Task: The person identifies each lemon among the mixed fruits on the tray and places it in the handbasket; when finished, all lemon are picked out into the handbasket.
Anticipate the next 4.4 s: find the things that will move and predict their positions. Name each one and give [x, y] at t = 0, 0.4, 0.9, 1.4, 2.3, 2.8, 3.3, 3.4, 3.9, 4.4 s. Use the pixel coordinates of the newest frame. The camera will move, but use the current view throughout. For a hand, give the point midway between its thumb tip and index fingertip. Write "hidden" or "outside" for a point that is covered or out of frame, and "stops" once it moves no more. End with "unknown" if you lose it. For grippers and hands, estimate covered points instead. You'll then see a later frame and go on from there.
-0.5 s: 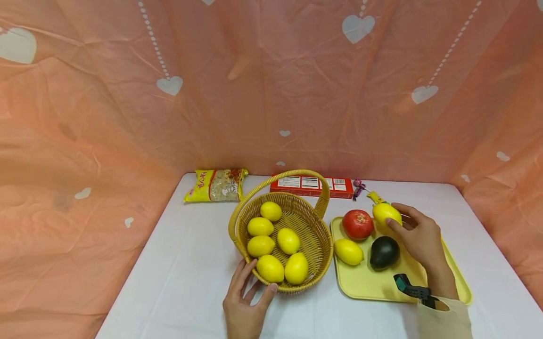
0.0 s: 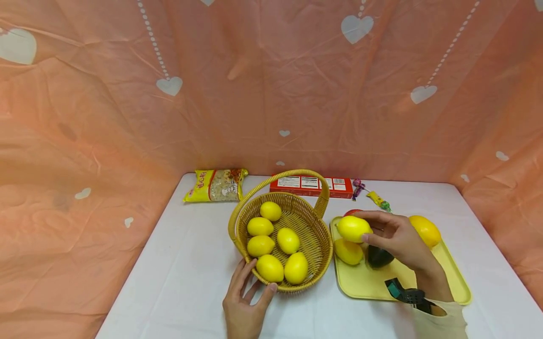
yellow lemon: [354, 229] [324, 249] [310, 262] [289, 268] [308, 245] stops
right hand: [355, 226] [320, 246] [304, 262] [285, 266] [332, 234] [354, 244] [344, 251] [344, 250] [344, 249] [345, 244]

